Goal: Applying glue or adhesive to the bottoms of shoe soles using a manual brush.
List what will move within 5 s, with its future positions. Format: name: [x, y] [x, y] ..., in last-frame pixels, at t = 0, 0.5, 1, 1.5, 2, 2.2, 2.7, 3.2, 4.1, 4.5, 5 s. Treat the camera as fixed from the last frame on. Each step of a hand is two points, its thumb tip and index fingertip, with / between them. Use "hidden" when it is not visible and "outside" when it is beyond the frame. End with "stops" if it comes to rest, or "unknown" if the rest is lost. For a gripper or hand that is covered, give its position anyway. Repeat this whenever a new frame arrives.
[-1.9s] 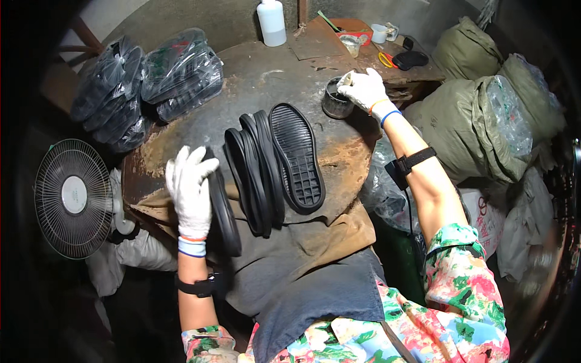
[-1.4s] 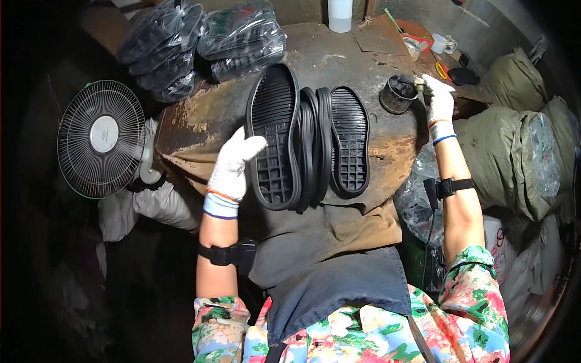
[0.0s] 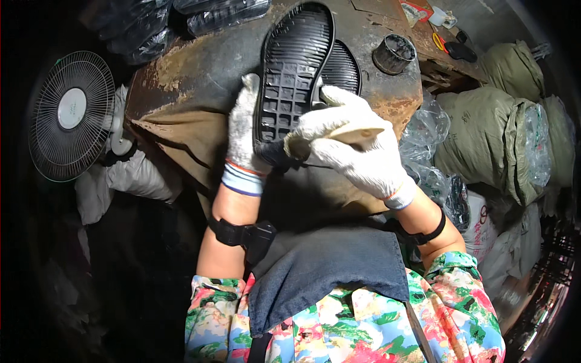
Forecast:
black rubber shoe sole: [290, 80] [306, 94] [299, 114] [289, 107] [260, 81] [241, 88] [270, 92] [220, 182] hidden hidden hidden
black rubber shoe sole: [270, 67] [270, 67] [270, 67] [270, 67] [270, 67] [270, 67] [270, 67] [270, 67] [271, 113] [244, 96] [295, 89]
wooden-handled glue brush: [313, 143] [370, 81] [351, 35] [337, 38] [272, 139] [294, 166] [295, 129] [358, 64] [406, 42] [420, 49] [381, 28]
left hand: [250, 83]/[290, 78] [271, 98]/[297, 93] [254, 105]/[307, 111] [253, 102]/[308, 94] [230, 113]/[268, 89] [191, 92]/[266, 70] [256, 116]/[262, 99] [198, 190]/[226, 183] [261, 132]/[257, 125] [222, 112]/[243, 93] [258, 90]/[312, 84]
right hand: [314, 151]/[311, 134] [365, 86]/[362, 73] [343, 41]/[345, 35] [329, 42]/[328, 35] [276, 152]/[261, 142] [302, 175]/[286, 163] [281, 143]/[273, 130] [359, 64]/[350, 54] [399, 43]/[401, 38] [420, 47]/[417, 39] [382, 44]/[380, 30]

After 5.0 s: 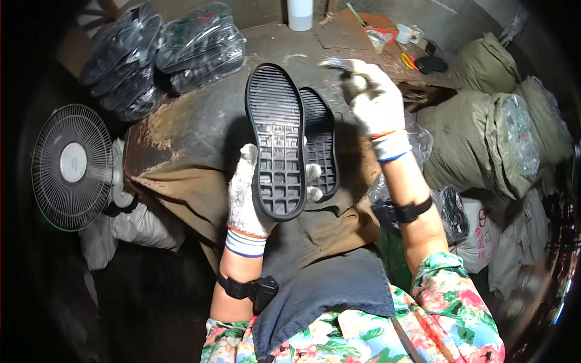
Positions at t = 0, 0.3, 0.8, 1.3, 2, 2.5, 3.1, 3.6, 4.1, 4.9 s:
black rubber shoe sole: [277, 142] [292, 167] [271, 150] [283, 151] [287, 171] [270, 167] [260, 153] [226, 136] [287, 160] hidden
wooden-handled glue brush: [350, 67] [323, 82] [289, 187] [325, 139] [306, 90] [296, 125] [273, 181] [284, 190] [328, 124] [343, 95]
left hand: [243, 147]/[292, 135] [253, 165]/[299, 165] [247, 161]/[282, 150] [254, 156]/[273, 146] [247, 161]/[297, 158] [240, 165]/[286, 157] [244, 176]/[273, 151] [188, 162]/[229, 141] [279, 191]/[277, 177] [174, 211]/[183, 195]
right hand: [353, 83]/[349, 69] [331, 81]/[322, 69] [291, 194]/[287, 181] [319, 146]/[313, 141] [298, 98]/[294, 89] [300, 135]/[295, 123] [277, 195]/[263, 185] [283, 203]/[273, 194] [316, 134]/[310, 122] [355, 95]/[345, 87]

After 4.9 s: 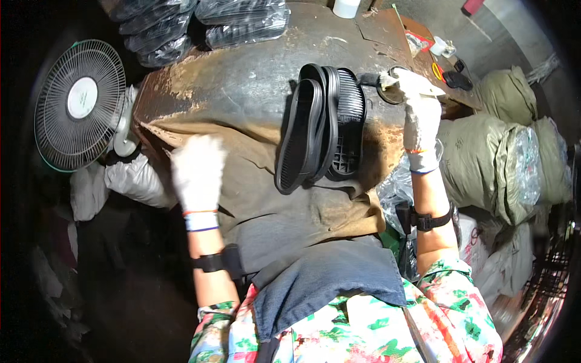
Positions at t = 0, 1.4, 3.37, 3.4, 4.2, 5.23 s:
black rubber shoe sole: [299, 136] [276, 85] [337, 132] [336, 132] [328, 138] [304, 102]
wooden-handled glue brush: [395, 83] [430, 96] [408, 97] [405, 102] [362, 90] [345, 175]
left hand: [188, 156]/[203, 141] [258, 92]/[257, 76] [300, 124]/[330, 136] [298, 125]/[330, 137] [293, 128]/[340, 130] [257, 108]/[307, 108]
right hand: [406, 86]/[398, 77] [438, 93]/[433, 87] [404, 103]/[404, 95] [403, 103]/[404, 94] [352, 96]/[351, 88] [342, 188]/[336, 176]

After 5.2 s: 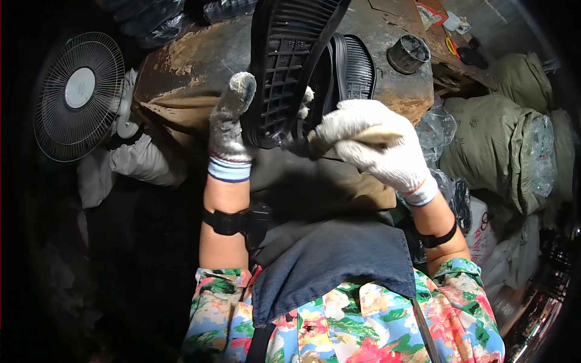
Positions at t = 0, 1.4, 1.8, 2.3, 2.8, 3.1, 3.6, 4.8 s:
black rubber shoe sole: [325, 82] [325, 82] [324, 95] [280, 46] [404, 87] [382, 109] [334, 74] [387, 119]
wooden-handled glue brush: [338, 138] [428, 54] [419, 53] [432, 55] [388, 31] [359, 53] [347, 141] [374, 53]
left hand: [233, 77]/[291, 70] [249, 131]/[253, 119] [283, 115]/[276, 110] [233, 91]/[280, 69] [279, 86]/[334, 95] [284, 97]/[336, 107] [266, 71]/[304, 77] [287, 103]/[338, 108]
right hand: [335, 153]/[327, 140] [434, 55]/[429, 44] [408, 50]/[410, 49] [437, 52]/[432, 44] [398, 34]/[392, 25] [364, 51]/[355, 43] [342, 145]/[343, 132] [361, 54]/[361, 47]

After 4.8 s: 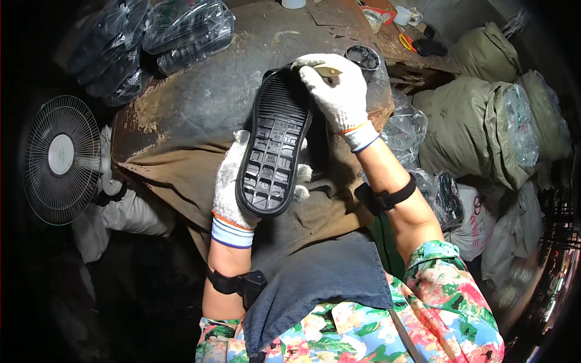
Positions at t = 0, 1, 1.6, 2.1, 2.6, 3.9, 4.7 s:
black rubber shoe sole: [275, 143] [230, 128] [235, 111] [228, 219] hidden hidden hidden
black rubber shoe sole: [282, 129] [282, 129] [282, 129] [282, 129] [282, 129] [222, 91] [264, 119]
wooden-handled glue brush: [313, 70] [263, 193] [255, 167] [301, 100] [327, 75] [390, 58] [283, 104]
left hand: [240, 137]/[288, 133] [202, 133]/[248, 113] [228, 148]/[233, 137] [223, 215]/[246, 213] [147, 199]/[158, 178] [200, 103]/[248, 84] [237, 126]/[266, 115]
right hand: [300, 74]/[299, 67] [275, 200]/[258, 192] [251, 177]/[247, 168] [292, 106]/[287, 95] [332, 76]/[329, 67] [396, 56]/[391, 51] [283, 107]/[276, 99]

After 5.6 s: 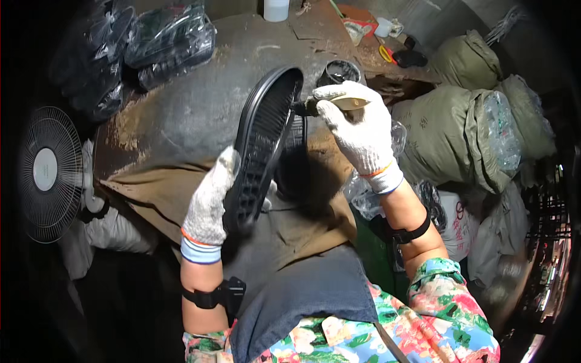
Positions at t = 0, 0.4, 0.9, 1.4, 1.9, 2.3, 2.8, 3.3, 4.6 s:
black rubber shoe sole: [265, 148] [268, 158] [263, 158] [230, 153] [221, 133] [233, 150] [202, 220] hidden hidden
black rubber shoe sole: [294, 145] [294, 145] [294, 145] [294, 145] [294, 145] [294, 145] [294, 145] [294, 145] [244, 143]
wooden-handled glue brush: [327, 105] [321, 64] [303, 99] [248, 191] [259, 181] [276, 150] [322, 81] [335, 84] [378, 80]
left hand: [223, 154]/[255, 149] [228, 153]/[274, 145] [232, 159]/[274, 145] [202, 169]/[235, 145] [187, 155]/[216, 138] [219, 165]/[226, 147] [186, 211]/[217, 202] [152, 215]/[141, 201] [240, 169]/[237, 136]
right hand: [322, 100]/[323, 93] [310, 67]/[313, 61] [295, 103]/[291, 97] [247, 205]/[233, 198] [248, 192]/[243, 182] [268, 158]/[264, 149] [328, 81]/[320, 69] [355, 88]/[351, 79] [388, 79]/[378, 71]

